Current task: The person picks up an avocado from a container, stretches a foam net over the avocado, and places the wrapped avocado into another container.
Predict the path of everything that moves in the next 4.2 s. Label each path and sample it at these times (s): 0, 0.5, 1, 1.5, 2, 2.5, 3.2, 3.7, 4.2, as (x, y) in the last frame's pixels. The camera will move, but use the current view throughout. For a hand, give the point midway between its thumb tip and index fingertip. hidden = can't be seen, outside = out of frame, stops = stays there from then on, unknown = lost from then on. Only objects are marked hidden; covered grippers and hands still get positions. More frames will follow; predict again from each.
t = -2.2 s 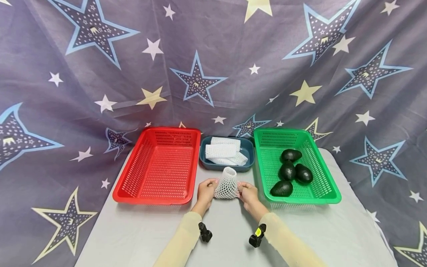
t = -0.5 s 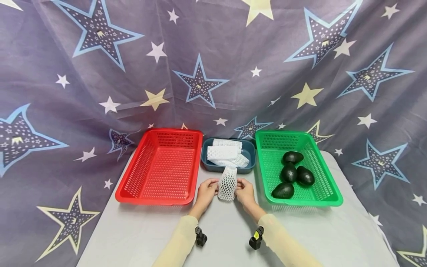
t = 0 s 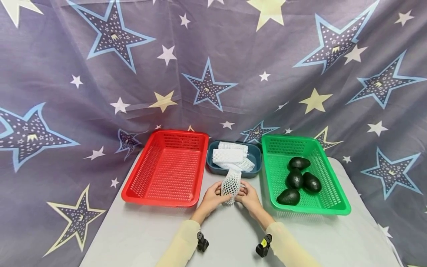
avocado wrapped in white foam net: (231, 185) (230, 180) (234, 175) (236, 173) (233, 168) (222, 156) (194, 142) (188, 146) (193, 153)
left hand: (223, 187) (225, 183) (225, 177) (226, 175) (228, 170) (217, 158) (190, 144) (185, 148) (192, 155)
right hand: (230, 188) (230, 182) (234, 178) (236, 176) (234, 171) (225, 167) (199, 178) (193, 184) (194, 187)

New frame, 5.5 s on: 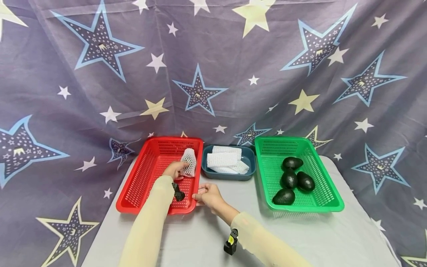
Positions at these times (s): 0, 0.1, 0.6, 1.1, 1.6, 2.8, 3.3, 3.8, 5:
dark green avocado: (284, 197) (284, 197) (284, 197) (284, 197) (284, 197) (283, 198) (280, 197) (280, 195) (268, 164)
left hand: (184, 165) (184, 166) (179, 161) (197, 152) (236, 171) (259, 187) (259, 187) (259, 187) (253, 182)
right hand: (190, 192) (190, 192) (192, 190) (216, 166) (250, 167) (271, 195) (275, 198) (273, 196) (260, 162)

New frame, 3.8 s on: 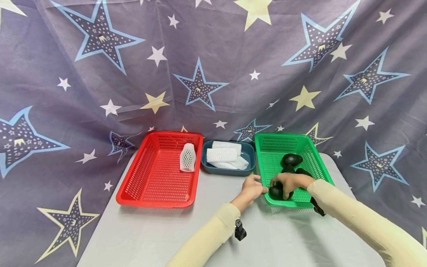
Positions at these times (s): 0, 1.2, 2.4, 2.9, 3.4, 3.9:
dark green avocado: (278, 191) (268, 160) (243, 160) (242, 158) (238, 166) (234, 178)
left hand: (258, 183) (252, 177) (234, 153) (229, 153) (227, 161) (223, 173)
right hand: (272, 192) (260, 158) (242, 157) (244, 154) (240, 161) (234, 173)

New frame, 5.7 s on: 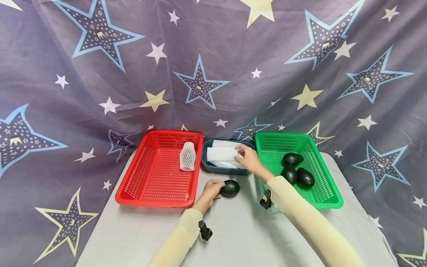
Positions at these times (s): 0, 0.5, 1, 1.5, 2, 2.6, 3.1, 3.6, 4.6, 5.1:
white foam net sleeve: (222, 154) (222, 154) (222, 157) (225, 154) (230, 153) (234, 166) (236, 167) (237, 170) (245, 178) (244, 177)
left hand: (218, 183) (218, 183) (218, 184) (217, 184) (213, 175) (219, 162) (215, 158) (229, 167) stops
right hand: (230, 153) (228, 149) (228, 156) (230, 154) (236, 152) (239, 163) (237, 165) (232, 164) (235, 164) (230, 168)

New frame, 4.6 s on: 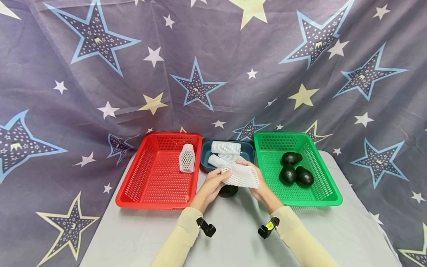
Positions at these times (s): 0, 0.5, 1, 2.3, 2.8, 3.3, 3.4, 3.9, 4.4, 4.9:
white foam net sleeve: (241, 176) (240, 176) (237, 171) (238, 174) (237, 178) (239, 180) (239, 180) (233, 182) (227, 182) (227, 182)
left hand: (226, 170) (227, 171) (225, 168) (222, 169) (222, 173) (224, 174) (224, 175) (218, 178) (214, 180) (214, 181)
right hand: (234, 164) (229, 168) (233, 167) (237, 170) (236, 177) (237, 182) (236, 183) (232, 185) (231, 179) (232, 178)

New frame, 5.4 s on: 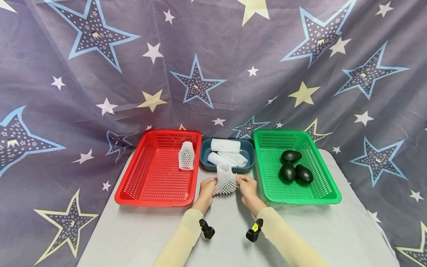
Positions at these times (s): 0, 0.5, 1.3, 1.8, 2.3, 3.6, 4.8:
dark green avocado: (226, 188) (226, 188) (223, 187) (227, 188) (223, 187) (229, 163) (227, 156)
white foam net sleeve: (225, 179) (224, 180) (221, 180) (227, 182) (223, 184) (229, 163) (227, 155)
left hand: (214, 179) (211, 180) (210, 181) (212, 183) (209, 185) (217, 162) (219, 159)
right hand: (231, 176) (228, 176) (226, 179) (230, 184) (228, 186) (230, 164) (229, 157)

